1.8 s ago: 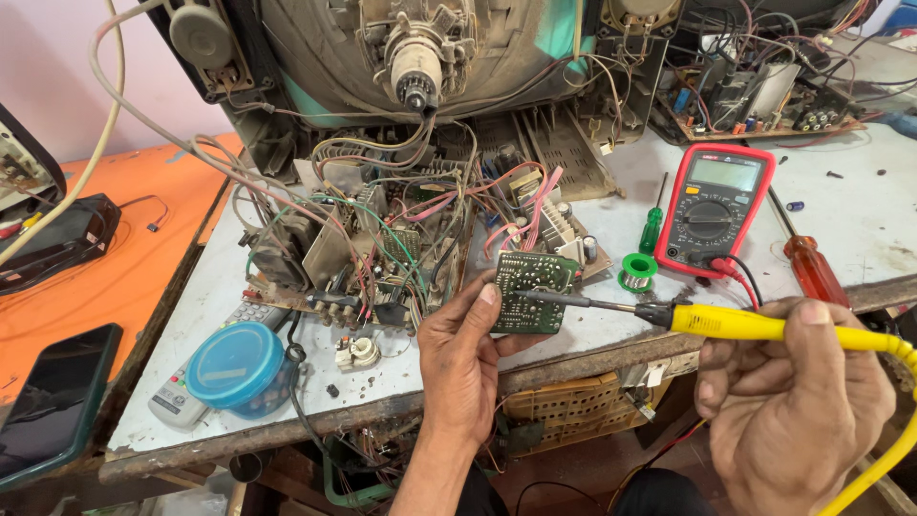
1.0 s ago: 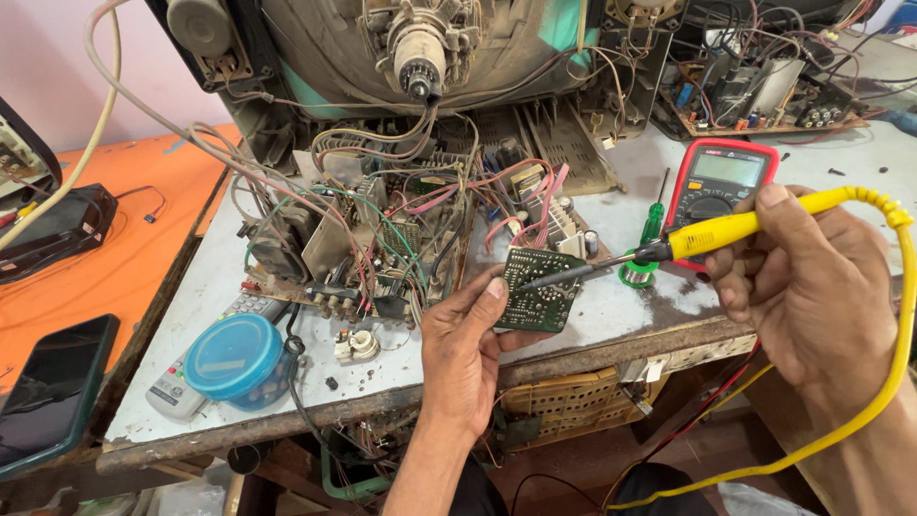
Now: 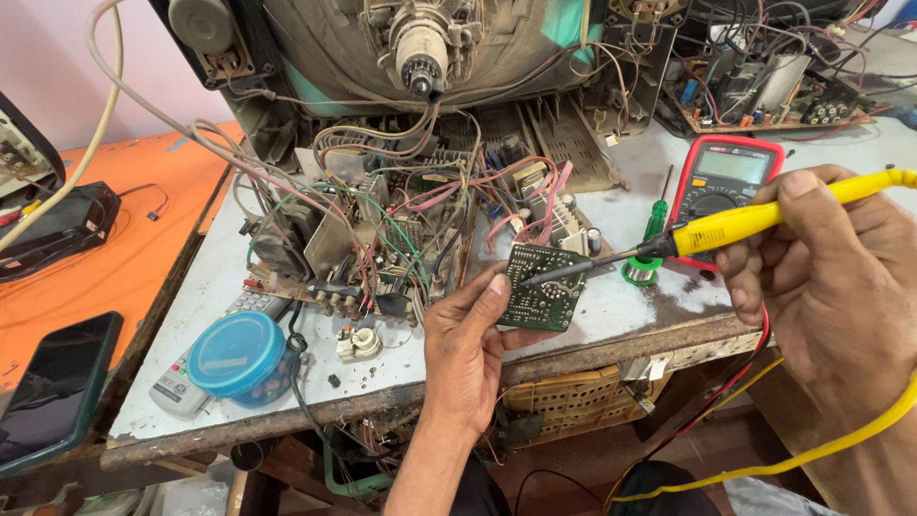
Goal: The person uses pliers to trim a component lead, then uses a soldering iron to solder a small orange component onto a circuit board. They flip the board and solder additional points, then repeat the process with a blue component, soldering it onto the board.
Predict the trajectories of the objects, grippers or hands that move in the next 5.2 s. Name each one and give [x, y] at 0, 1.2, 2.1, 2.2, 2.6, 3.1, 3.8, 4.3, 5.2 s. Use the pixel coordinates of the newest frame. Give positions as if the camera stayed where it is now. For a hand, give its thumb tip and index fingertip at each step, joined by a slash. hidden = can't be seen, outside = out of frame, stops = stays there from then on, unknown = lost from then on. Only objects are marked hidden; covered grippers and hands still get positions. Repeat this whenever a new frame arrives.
yellow soldering iron: [696, 238] [722, 239] [811, 327] [808, 324] [791, 320] [790, 316] [742, 345] [705, 327] [691, 328]
right hand: [808, 179]/[774, 197] [834, 195]/[803, 230] outside/[916, 340] outside [914, 315]/[896, 330] [913, 309]/[895, 325] [865, 360]/[819, 360] [808, 328]/[758, 330] [770, 326]/[731, 332]

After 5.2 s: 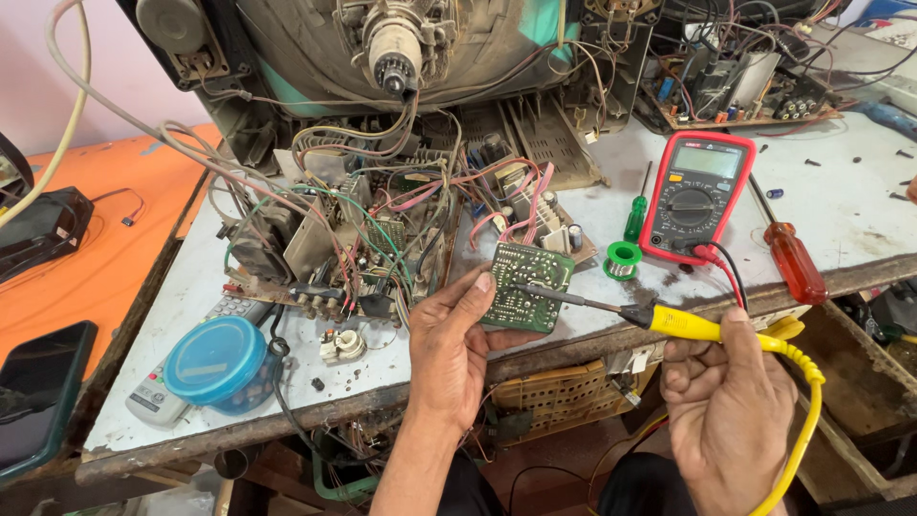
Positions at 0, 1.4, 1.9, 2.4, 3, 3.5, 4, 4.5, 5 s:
small green circuit board: [527, 290] [565, 358] [557, 382] stops
yellow soldering iron: [671, 321] [794, 381] [726, 246] [631, 204] [656, 208] [794, 352] [710, 500] [733, 509] outside
green solder wire spool: [622, 259] [622, 259] [622, 259] [622, 259] [624, 276] [641, 415] [561, 515] outside outside
left hand: [484, 280]/[509, 265] [542, 380]/[522, 344] [528, 400]/[505, 339] [503, 482]/[469, 433] outside/[507, 491] outside/[542, 475] outside/[557, 496] outside/[554, 498] outside/[576, 513]
right hand: [745, 317]/[709, 323] [888, 479]/[857, 447] [683, 308]/[700, 291] [627, 282]/[616, 252] [625, 293]/[634, 266] [747, 445]/[740, 387] outside outside outside

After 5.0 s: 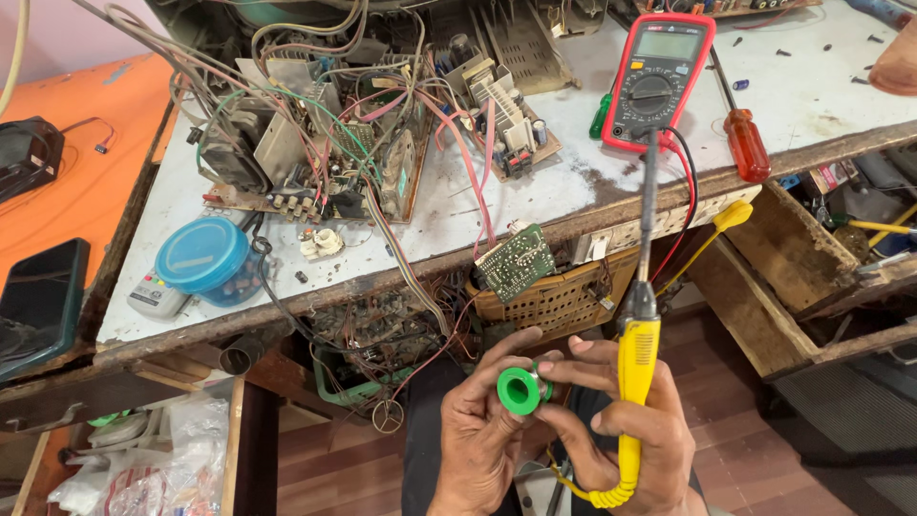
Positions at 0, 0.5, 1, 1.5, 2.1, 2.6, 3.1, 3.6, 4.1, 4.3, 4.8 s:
small green circuit board: [516, 262] [516, 262] [516, 262] [516, 262] [518, 261] [535, 245] stops
yellow soldering iron: [639, 343] [621, 363] [627, 366] [657, 347] [707, 337] [669, 355] [682, 364] [652, 343] [642, 336] stops
green solder wire spool: [523, 390] [530, 391] [512, 401] [500, 420] [478, 358] [493, 308] [493, 305] [490, 298] stops
left hand: [524, 399]/[529, 360] [524, 406]/[531, 361] [554, 417]/[525, 382] [547, 421]/[532, 418] [503, 335]/[490, 343] [520, 289]/[511, 294] [515, 284]/[505, 293] [510, 276]/[503, 288] [513, 274]/[505, 284] stops
right hand: [548, 408]/[608, 414] [561, 411]/[600, 419] [578, 408]/[598, 428] [594, 388]/[624, 407] [615, 388]/[667, 391] [638, 413]/[650, 388] [775, 426]/[705, 358] [730, 358]/[661, 332] [714, 346]/[648, 326] [708, 345]/[645, 326] [702, 345]/[641, 329]

